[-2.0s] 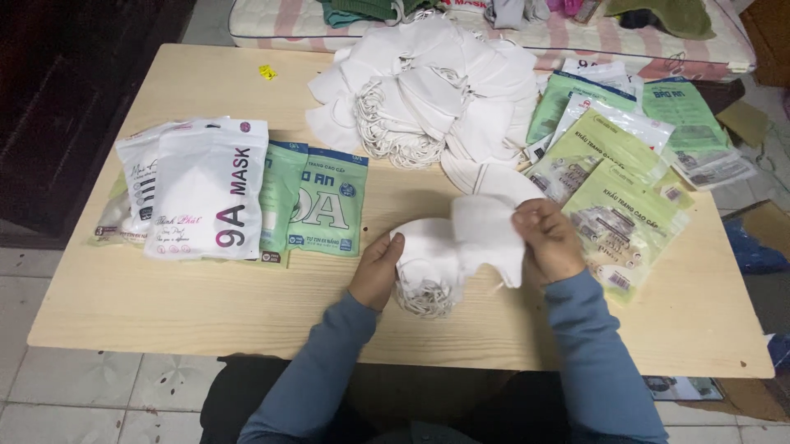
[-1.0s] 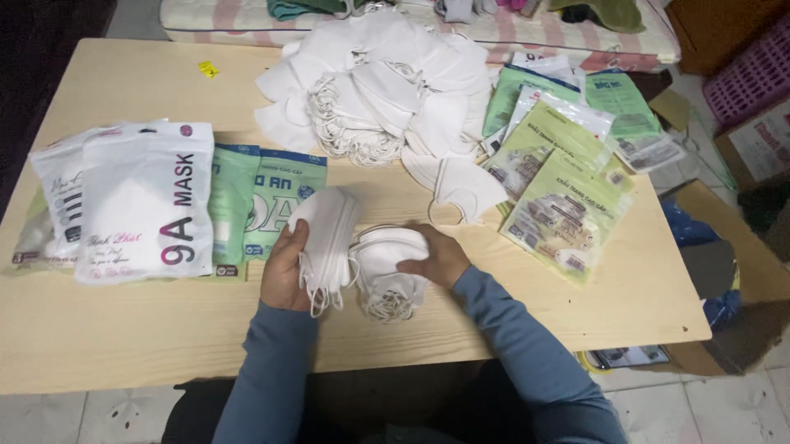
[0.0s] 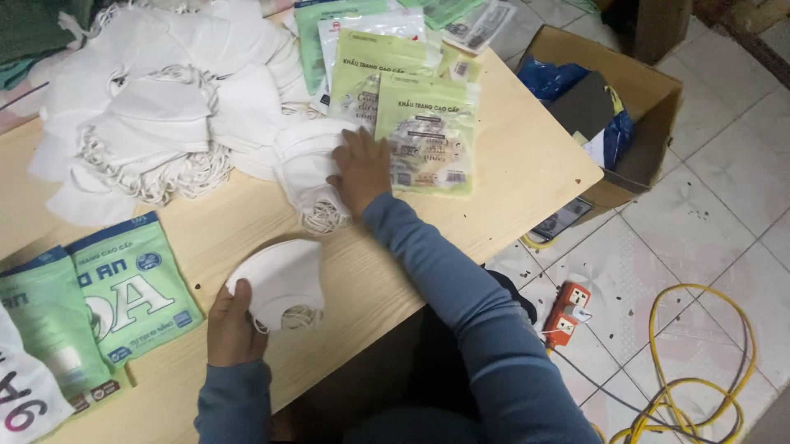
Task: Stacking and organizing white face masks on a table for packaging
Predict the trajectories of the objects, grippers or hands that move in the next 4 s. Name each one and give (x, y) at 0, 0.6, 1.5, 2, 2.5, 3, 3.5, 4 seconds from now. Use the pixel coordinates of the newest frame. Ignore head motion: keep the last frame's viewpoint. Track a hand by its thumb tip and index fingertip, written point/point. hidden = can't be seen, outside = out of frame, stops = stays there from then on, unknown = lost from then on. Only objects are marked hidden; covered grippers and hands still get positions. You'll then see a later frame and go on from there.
white folded face mask: hidden hidden hidden (322, 185) (306, 192) (288, 277) hidden hidden
left hand: (243, 281)/(251, 266) (238, 275)/(248, 262) (246, 280)/(255, 267) (253, 284)/(242, 255) (264, 288)/(258, 267) (248, 278)/(255, 267) (240, 282)/(241, 266) (240, 282)/(256, 272)
right hand: (330, 177)/(338, 152) (296, 226)/(301, 219) (340, 184)/(348, 147) (342, 188)/(348, 154) (327, 171)/(329, 166) (297, 228)/(299, 197) (338, 189)/(341, 146) (343, 184)/(350, 153)

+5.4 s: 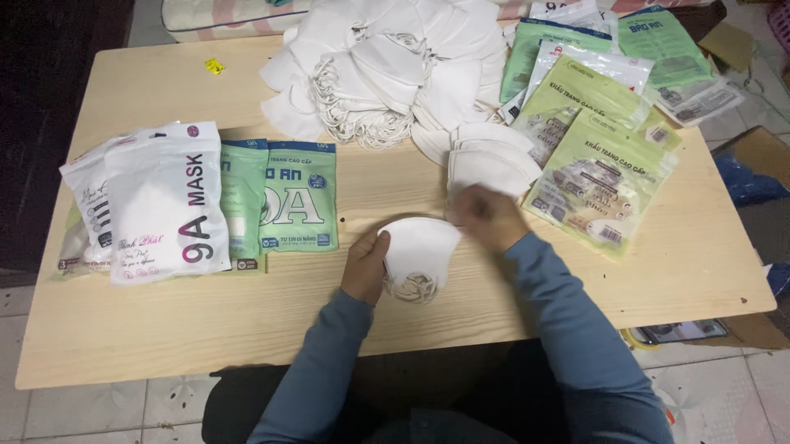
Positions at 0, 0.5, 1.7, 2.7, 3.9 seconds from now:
left hand: (386, 230)/(398, 228) (386, 232)/(397, 230) (388, 231)/(399, 228) (403, 234)/(408, 228) (396, 227)/(404, 221)
right hand: (452, 215)/(454, 201) (491, 192)/(513, 165) (483, 202)/(486, 195) (507, 189)/(527, 171) (493, 198)/(489, 202)

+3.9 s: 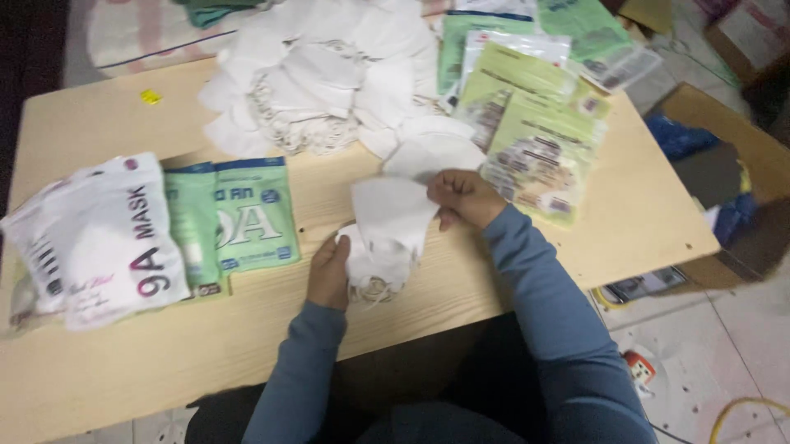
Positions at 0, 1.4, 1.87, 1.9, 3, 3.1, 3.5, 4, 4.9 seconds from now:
stack of white face masks: (374, 269) (372, 266) (384, 254) stops
white folded face mask: hidden (403, 223) (387, 248) (387, 248) hidden hidden hidden hidden hidden
white folded face mask: hidden hidden hidden hidden hidden hidden (434, 157) (429, 156) (380, 240)
left hand: (346, 231)/(354, 225) (349, 232)/(355, 229) (347, 241)/(353, 237) (346, 241)/(352, 236) (353, 240)/(357, 236) (353, 240)/(356, 234) (353, 246)/(345, 219) (353, 238)/(360, 234) (348, 242)/(346, 243)
right hand: (433, 190)/(431, 194) (415, 200)/(412, 191) (434, 175)/(437, 165) (437, 171)/(439, 161) (385, 263)/(383, 255) (378, 244)/(375, 238) (438, 186)/(442, 166) (437, 176)/(439, 174) (439, 183)/(441, 168)

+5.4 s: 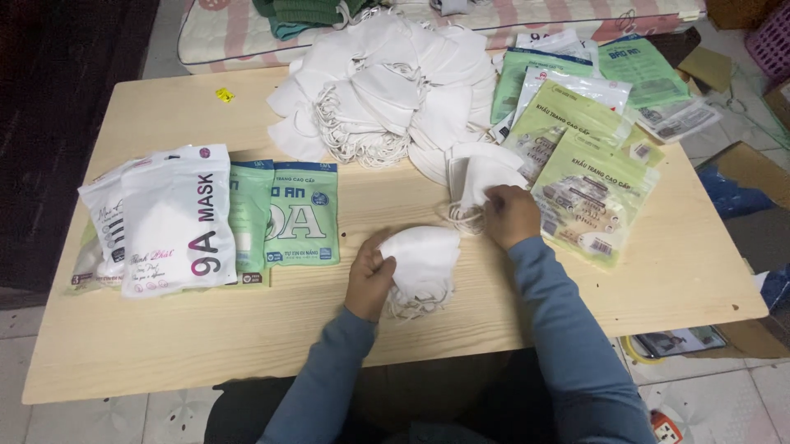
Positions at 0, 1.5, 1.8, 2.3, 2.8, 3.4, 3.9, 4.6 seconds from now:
stack of white face masks: (421, 268) (435, 278) (436, 274) (431, 274) (435, 284) (434, 282) (423, 272) (428, 286)
stack of white face masks: (479, 185) (479, 185) (479, 185) (479, 185) (479, 185) (476, 185) (483, 183) (426, 214)
white folded face mask: hidden hidden (490, 186) (486, 217) (443, 272) hidden hidden hidden
left hand: (392, 260)/(388, 237) (407, 258)/(412, 247) (405, 248)/(417, 240) (402, 246)/(412, 238) (416, 255)/(421, 243) (407, 257)/(409, 243) (391, 247)/(393, 230) (393, 192)/(399, 183)
right hand: (489, 201)/(488, 193) (497, 197)/(504, 180) (509, 199)/(510, 186) (513, 220)/(511, 209) (474, 269)/(470, 257) (483, 198)/(513, 155) (513, 161)/(519, 156) (461, 182)/(465, 177)

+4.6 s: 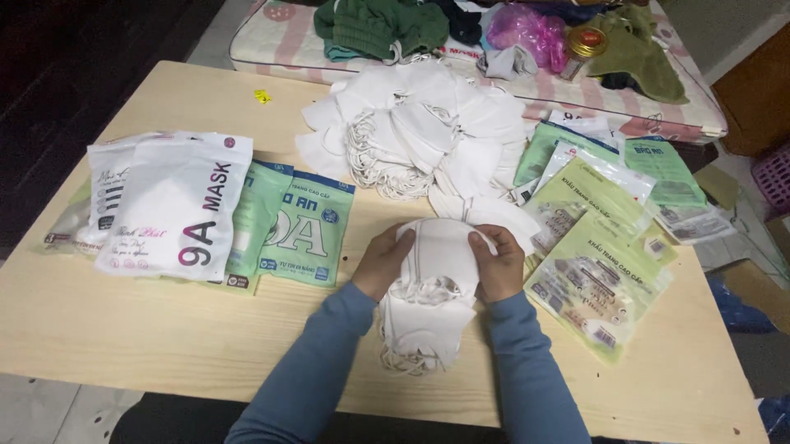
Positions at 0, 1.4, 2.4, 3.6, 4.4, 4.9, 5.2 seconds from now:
stack of white face masks: (438, 257) (429, 267) (413, 249) (407, 251) (414, 250) (413, 254) (406, 256)
white folded face mask: hidden (501, 225) (496, 236) (465, 253) hidden hidden hidden
white folded face mask: hidden hidden hidden hidden (487, 236) (482, 247) (459, 253)
left hand: (410, 226)/(417, 219) (421, 247)/(415, 230) (388, 234)/(389, 224) (393, 236)/(398, 224) (387, 234)/(390, 221) (387, 240)/(401, 225) (397, 236)/(403, 225)
right hand: (476, 233)/(481, 229) (463, 248)/(461, 239) (513, 247)/(529, 232) (484, 242)/(495, 235) (498, 239)/(507, 229) (511, 240)/(516, 237) (495, 237)/(500, 233)

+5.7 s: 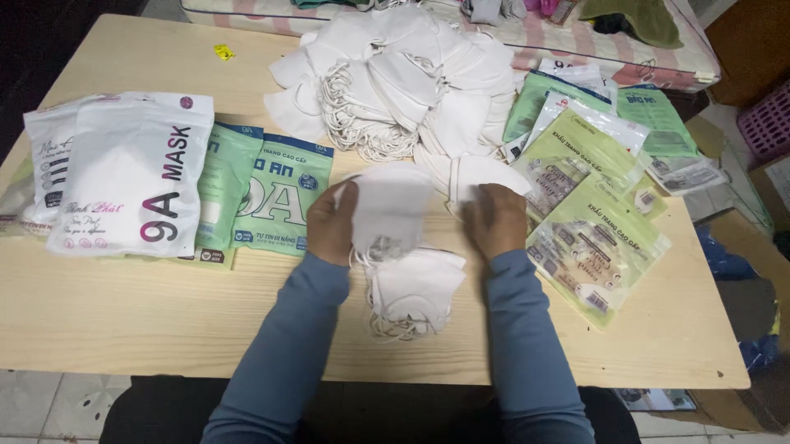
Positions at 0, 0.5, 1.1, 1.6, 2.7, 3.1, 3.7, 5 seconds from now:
stack of white face masks: (415, 291) (415, 291) (415, 291) (415, 291) (415, 291) (415, 291) (415, 291) (474, 217)
stack of white face masks: (388, 211) (387, 210) (385, 211) (400, 223) (395, 216) (392, 220) (406, 233) (394, 223)
white folded face mask: (484, 179) (471, 199) (468, 210) (422, 228) hidden hidden hidden hidden
white folded face mask: hidden hidden hidden hidden (466, 207) (456, 218) (411, 233) hidden
left hand: (353, 184)/(359, 174) (351, 187)/(361, 174) (356, 188)/(361, 179) (386, 200)/(398, 192) (367, 192)/(367, 183) (371, 196)/(378, 184) (396, 206)/(396, 192) (369, 200)/(363, 164)
right hand: (470, 203)/(480, 184) (471, 206)/(476, 204) (493, 207)/(499, 201) (450, 208)/(452, 201) (482, 214)/(495, 205) (484, 199)/(488, 194) (429, 211)/(434, 204) (495, 214)/(508, 196)

